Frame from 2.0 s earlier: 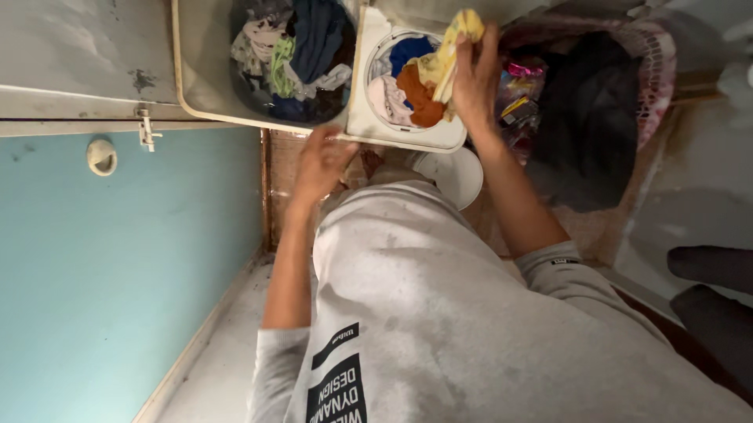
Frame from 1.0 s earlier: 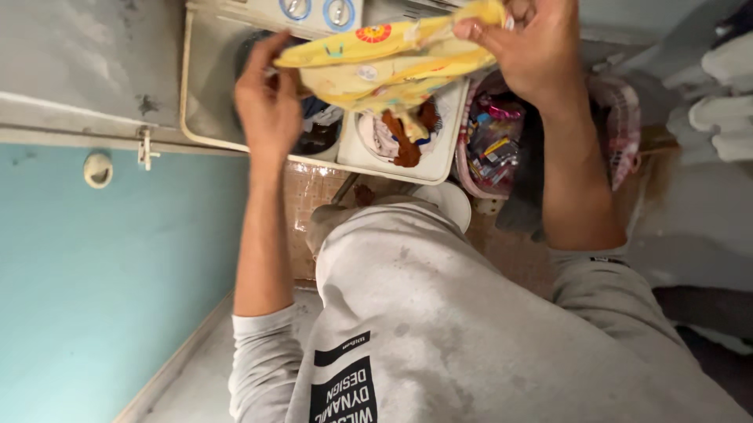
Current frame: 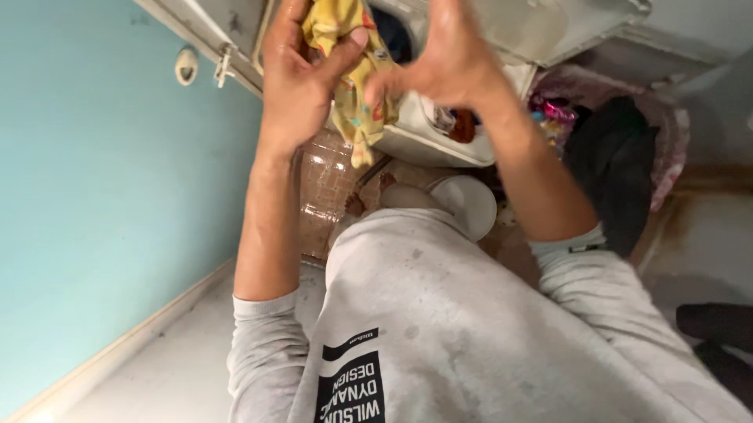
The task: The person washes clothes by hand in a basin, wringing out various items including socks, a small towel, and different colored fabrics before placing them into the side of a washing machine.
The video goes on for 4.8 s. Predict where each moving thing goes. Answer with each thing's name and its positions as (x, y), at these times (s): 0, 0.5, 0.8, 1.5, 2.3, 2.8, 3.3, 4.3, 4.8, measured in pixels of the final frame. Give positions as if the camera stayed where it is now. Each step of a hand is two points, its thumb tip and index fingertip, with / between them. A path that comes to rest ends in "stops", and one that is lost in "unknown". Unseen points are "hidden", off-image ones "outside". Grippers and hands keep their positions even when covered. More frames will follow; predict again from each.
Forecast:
yellow patterned cloth: (351, 68) (336, 103) (328, 119) (315, 151) hidden hidden hidden (337, 27) (337, 27)
rust-orange cloth: (461, 125) (461, 125) (461, 125) (461, 125) (461, 125) (461, 125) (461, 125) (476, 90) (526, 58)
left hand: (369, 41)/(349, 1) (279, 117)/(232, 78) (339, 135)/(341, 115) (315, 128)/(312, 112) (287, 171)/(278, 160) (291, 182)/(287, 179) (301, 185)/(297, 179) (292, 199)/(277, 195) (409, 94)/(428, 102)
right hand: (341, 98)/outside (335, 108)/(312, 78) (308, 101)/(282, 70) (336, 157)/(287, 145) (316, 170)/(305, 157) (294, 162)/(281, 151) (292, 166)/(287, 158) (459, 119)/(477, 98) (536, 71)/(526, 55)

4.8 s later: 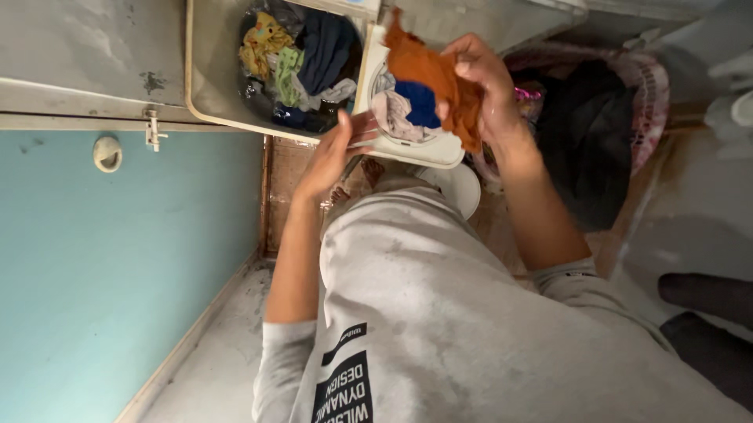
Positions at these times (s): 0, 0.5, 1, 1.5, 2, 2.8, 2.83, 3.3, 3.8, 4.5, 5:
rust-orange cloth: (438, 78) (290, 96) (293, 145) (231, 233) (283, 212) hidden hidden hidden (250, 191) (315, 44) (315, 44)
royal blue cloth: (416, 101) (416, 101) (416, 101) (416, 101) (416, 101) (416, 101) (416, 101) (416, 101) (416, 101) (436, 63) (423, 37)
left hand: (342, 118)/(367, 115) (309, 101)/(295, 76) (322, 162)/(279, 116) (221, 216)/(193, 197) (310, 265)/(248, 208) (275, 231)/(260, 223) (277, 231)/(262, 224) (276, 230)/(263, 226) (279, 208)/(237, 191) (287, 204)/(274, 200) (336, 117)/(325, 87)
right hand: (460, 72)/(447, 56) (357, 137)/(351, 98) (283, 162)/(253, 132) (302, 180)/(273, 147) (295, 237)/(263, 225) (280, 216)/(239, 197) (281, 215)/(239, 197) (278, 219)/(241, 205) (267, 176)/(229, 167) (447, 88)/(454, 70) outside

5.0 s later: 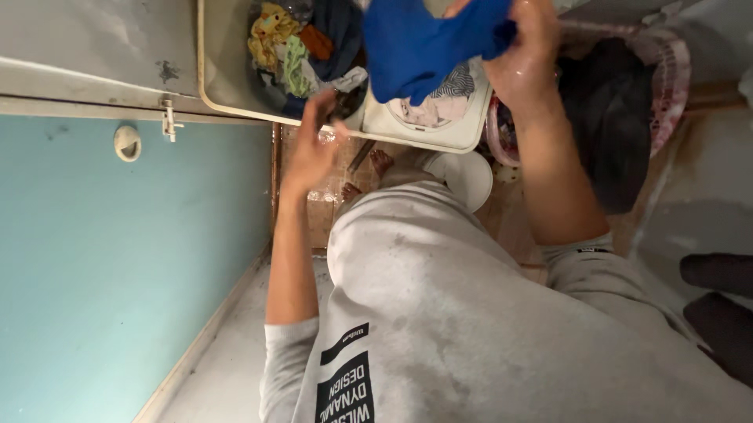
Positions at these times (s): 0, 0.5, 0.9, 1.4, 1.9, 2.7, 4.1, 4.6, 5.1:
royal blue cloth: (426, 45) (343, 136) (302, 164) (239, 189) (303, 181) (308, 209) (286, 173) (283, 234) (280, 231)
left hand: (341, 120)/(330, 91) (305, 117)/(341, 58) (337, 181)/(306, 114) (214, 168)/(237, 158) (356, 235)/(260, 169) (304, 220)/(296, 217) (275, 205)/(263, 192) (274, 212)/(265, 201) (273, 218)/(267, 207)
right hand: (488, 9)/(479, 9) (421, 172)/(394, 105) (327, 161)/(315, 136) (292, 229)/(265, 152) (309, 200)/(276, 175) (335, 247)/(332, 235) (291, 186)/(251, 150) (282, 195)/(236, 188) (267, 197)/(220, 198)

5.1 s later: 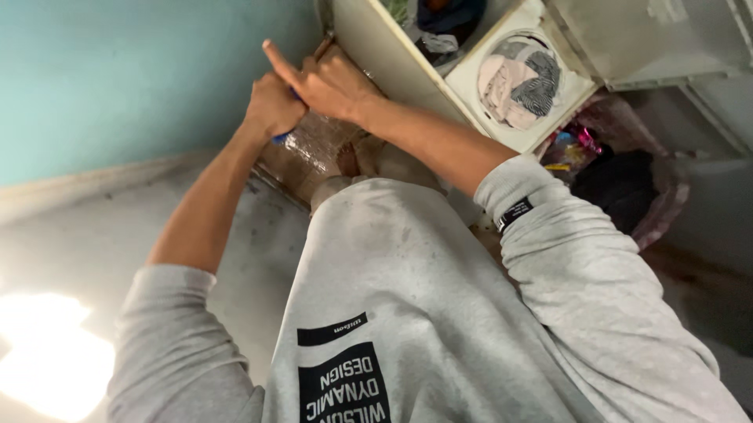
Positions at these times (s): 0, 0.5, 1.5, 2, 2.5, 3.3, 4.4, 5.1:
royal blue cloth: (286, 123) outside outside stops
pale pink cloth: (505, 89) (505, 89) (588, 80) (638, 12) outside outside (303, 81) (311, 102)
left hand: (302, 101)/(302, 88) (290, 153)/(268, 140) (425, 118)/(415, 83) (584, 52)/outside outside (193, 52)/outside (282, 80)/(265, 47) (294, 89)/(294, 67)
right hand: (309, 79)/(272, 40) outside (633, 57)/(620, 58) outside (509, 87)/outside (267, 30)/outside outside/(301, 20) (321, 128)/(303, 17)

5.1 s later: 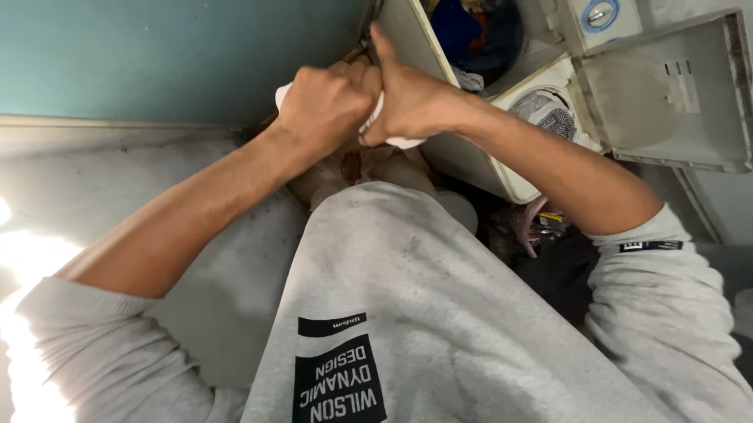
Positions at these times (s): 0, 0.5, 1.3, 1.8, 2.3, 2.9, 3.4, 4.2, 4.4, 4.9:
pale pink cloth: (367, 115) (300, 121) (331, 84) (373, 125) (387, 162) (388, 133) (370, 133) (344, 110) (338, 105) (328, 96)
left hand: (359, 101)/(365, 80) (331, 90)/(324, 74) (322, 67)/(337, 50) (390, 135)/(341, 36) (360, 166)/(395, 83) (362, 171)/(359, 126) (376, 113)/(380, 100) (317, 85)/(317, 69) (316, 91)/(312, 78) (327, 96)/(326, 76)
right hand: (375, 141)/(379, 36) (343, 89)/(321, 17) (350, 89)/(371, 15) (385, 156)/(354, 131) (368, 185)/(369, 170) (364, 172)/(310, 101) (403, 143)/(327, 124) (332, 89)/(331, 18) (334, 90)/(327, 22) (347, 89)/(336, 28)

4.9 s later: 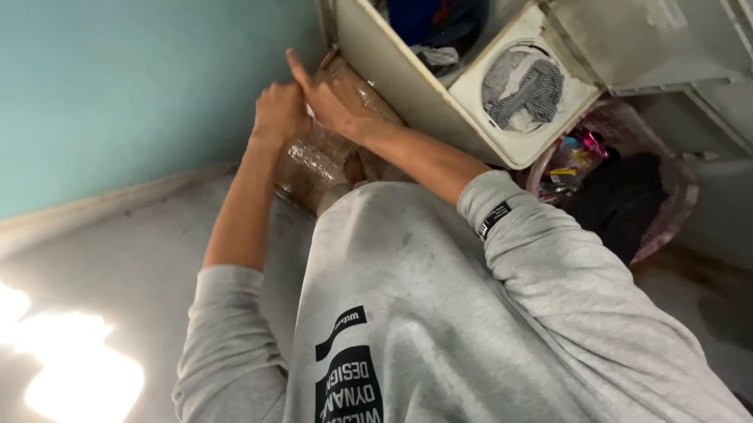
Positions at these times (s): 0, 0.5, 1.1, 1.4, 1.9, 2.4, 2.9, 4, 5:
pale pink cloth: (309, 110) (411, 4) outside stops
black-and-white striped cloth: (529, 94) (529, 94) (526, 111) (601, 80) (647, 29) outside (362, 4) (321, 78) (355, 129)
left hand: (305, 116)/(299, 97) (327, 133)/(300, 99) (324, 150)/(316, 143) (402, 110)/(395, 84) (550, 118)/(592, 3) outside outside (376, 115)/(307, 44) (356, 107)/(363, 92)
right hand: (323, 105)/(297, 49) (419, 47)/outside (536, 127)/(549, 111) (611, 79)/(615, 63) outside (477, 84)/(516, 29) (475, 27)/(469, 11) (332, 97)/(319, 62) (392, 116)/(325, 108)

